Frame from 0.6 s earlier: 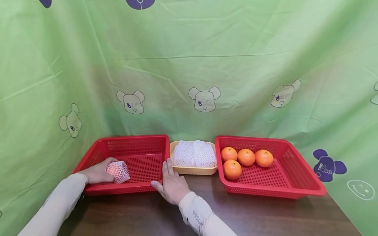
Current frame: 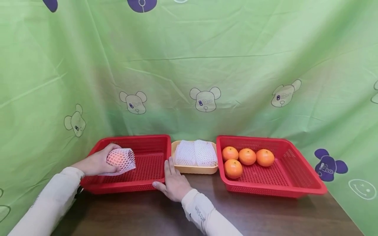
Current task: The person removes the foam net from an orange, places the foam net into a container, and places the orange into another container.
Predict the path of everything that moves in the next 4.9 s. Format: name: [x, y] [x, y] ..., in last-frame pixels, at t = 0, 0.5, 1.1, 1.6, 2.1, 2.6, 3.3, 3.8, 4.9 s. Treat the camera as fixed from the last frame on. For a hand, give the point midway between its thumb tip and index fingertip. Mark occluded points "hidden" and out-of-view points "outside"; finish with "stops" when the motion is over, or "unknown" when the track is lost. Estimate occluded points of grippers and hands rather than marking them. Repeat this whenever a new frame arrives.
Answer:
orange: [117, 160] [128, 168] [155, 192] [199, 213] [203, 217] [200, 217] [212, 215] [230, 222] [243, 224]
white foam net: [120, 161] [131, 169] [158, 194] [202, 214] [203, 217] [197, 217] [194, 211] [179, 166] [181, 154]
left hand: [123, 161] [133, 170] [162, 194] [204, 215] [212, 217] [197, 218] [188, 211] [185, 153] [203, 139]
right hand: [163, 174] [169, 192] [213, 213] [230, 218] [205, 224] [218, 225] [213, 218] [228, 223] [243, 224]

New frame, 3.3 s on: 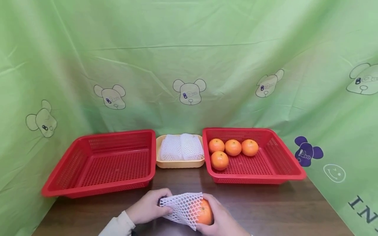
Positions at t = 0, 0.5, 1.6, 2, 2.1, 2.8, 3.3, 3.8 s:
orange: [200, 212] [217, 217] [230, 217] [248, 218] [252, 220] [259, 173] [236, 150] hidden
white foam net: [182, 208] [164, 164] [167, 151] [167, 147] stops
left hand: [176, 209] [171, 150] [189, 133] [224, 161] [225, 162] unknown
right hand: [202, 214] [217, 217] [231, 216] [249, 217] [253, 218] [261, 171] [241, 149] unknown

